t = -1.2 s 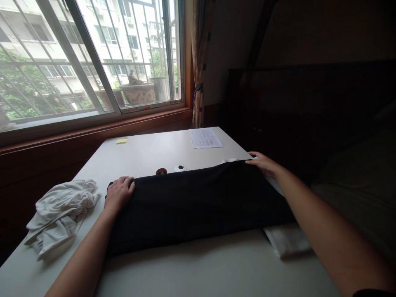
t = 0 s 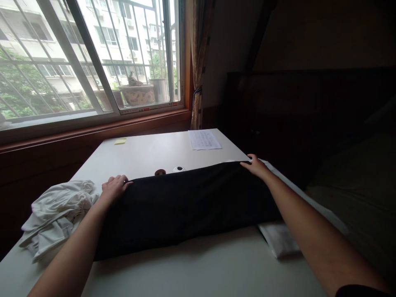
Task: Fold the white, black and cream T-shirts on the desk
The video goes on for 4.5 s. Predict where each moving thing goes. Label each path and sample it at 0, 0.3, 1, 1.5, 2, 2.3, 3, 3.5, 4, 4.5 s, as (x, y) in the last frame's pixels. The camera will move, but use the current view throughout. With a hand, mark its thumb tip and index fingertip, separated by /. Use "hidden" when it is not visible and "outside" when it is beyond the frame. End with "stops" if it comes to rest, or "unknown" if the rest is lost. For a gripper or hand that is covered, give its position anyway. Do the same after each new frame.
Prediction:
left hand: (131, 182)/(128, 183) (129, 181)/(127, 181) (160, 188)/(159, 177) (141, 186)/(139, 175) (138, 186)/(136, 173) (180, 214)/(183, 198) (178, 250)/(186, 220) (170, 234)/(176, 221) (166, 223)/(170, 215) (167, 227)/(170, 216)
right hand: (241, 163)/(248, 155) (243, 160)/(243, 152) (210, 183)/(208, 172) (233, 168)/(233, 161) (243, 169)/(239, 163) (199, 208)/(194, 192) (214, 240)/(204, 213) (222, 223)/(212, 216) (244, 209)/(233, 200) (268, 198)/(260, 188)

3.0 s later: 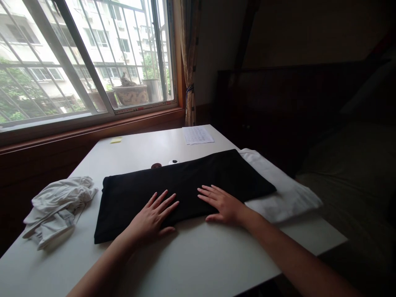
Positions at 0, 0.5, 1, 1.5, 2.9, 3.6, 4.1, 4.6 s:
black T-shirt: (183, 192) (182, 188) (184, 185) (182, 185) (167, 250) (172, 239) (175, 236) (171, 236)
left hand: (174, 229)/(180, 202) (166, 215)/(172, 204) (162, 206)/(166, 200) (163, 210)/(166, 200) (71, 220)/(73, 206) (87, 216)/(90, 205) (102, 217)/(104, 213) (96, 211)/(91, 215)
right hand: (206, 219)/(197, 196) (213, 203)/(204, 198) (233, 190)/(223, 184) (254, 180)/(247, 172) (247, 171)/(247, 161) (235, 176)/(236, 168) (237, 174)/(239, 173) (232, 174)/(232, 172)

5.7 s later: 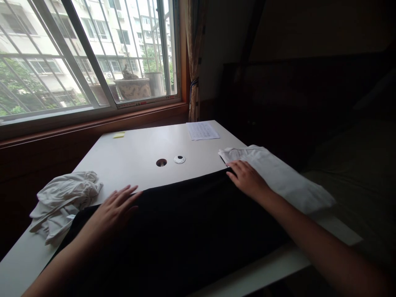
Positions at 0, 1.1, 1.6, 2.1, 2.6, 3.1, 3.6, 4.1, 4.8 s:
left hand: (135, 210)/(142, 194) (131, 207)/(133, 190) (132, 204)/(134, 190) (125, 204)/(125, 190) (105, 208)/(110, 197) (101, 208)/(107, 203) (96, 209)/(104, 204) (93, 209)/(103, 203) (102, 240)/(112, 218)
right hand: (227, 175)/(222, 166) (229, 179)/(231, 166) (221, 186)/(218, 176) (184, 210)/(179, 190) (209, 187)/(210, 174) (211, 185)/(213, 173) stops

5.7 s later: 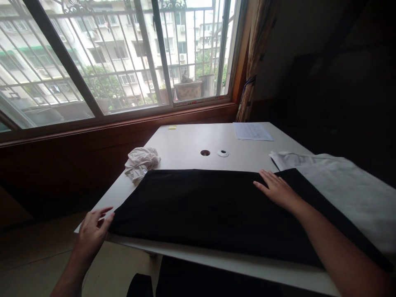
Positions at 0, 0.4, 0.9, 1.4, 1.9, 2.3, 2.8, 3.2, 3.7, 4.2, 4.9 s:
left hand: (115, 213)/(113, 208) (124, 226)/(126, 214) (123, 229)/(133, 218) (119, 225)/(126, 213) (137, 212)/(142, 200) (198, 217)/(203, 196) (202, 188)/(206, 178) (193, 183)/(195, 172) (192, 182)/(194, 171) (192, 181)/(193, 171) (176, 172)/(170, 172)
right hand: (256, 182)/(259, 172) (256, 182)/(258, 172) (256, 182)/(258, 173) (256, 182)/(258, 173) (256, 181)/(258, 172) (255, 181)/(258, 172) (256, 182)/(258, 172) (256, 182)/(258, 172) (289, 179)/(297, 172) (291, 179)/(295, 171) (299, 178)/(307, 174)

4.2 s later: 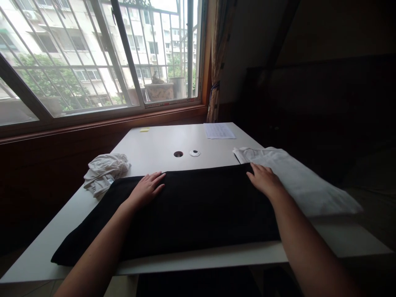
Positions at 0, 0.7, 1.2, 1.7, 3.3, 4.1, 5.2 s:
black T-shirt: (187, 208) (188, 208) (188, 208) (187, 210) (189, 210) (213, 207) (232, 205)
left hand: (164, 185)/(166, 174) (147, 178)/(141, 178) stops
right hand: (248, 171)/(251, 164) (254, 170)/(259, 165) (254, 170)/(257, 164) (271, 184)/(273, 174) (238, 192)/(232, 190) (175, 186)/(178, 173) (256, 176)/(253, 162)

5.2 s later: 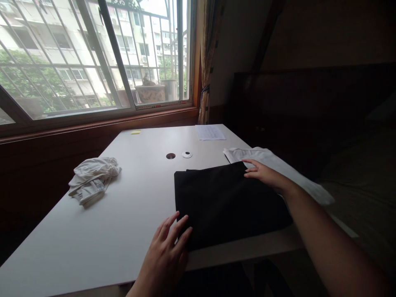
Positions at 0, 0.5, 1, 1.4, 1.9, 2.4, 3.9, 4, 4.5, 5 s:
black T-shirt: (223, 204) (223, 206) (206, 203) (167, 212) (162, 215) (161, 215) (166, 213) stops
left hand: (179, 245)/(194, 229) (182, 213)/(179, 197) (165, 209)/(162, 192) (115, 213)/(109, 195) (153, 238)/(161, 216) (189, 248)/(197, 240) (209, 245)/(219, 235) (213, 253)/(220, 229) (182, 245)/(200, 226) (104, 249)/(118, 220)
right hand: (245, 175)/(241, 162) (240, 182)/(239, 171) (228, 185)/(226, 172) (196, 194)/(195, 175) (180, 182)/(184, 166) (185, 181)/(187, 164) (195, 175)/(194, 168) stops

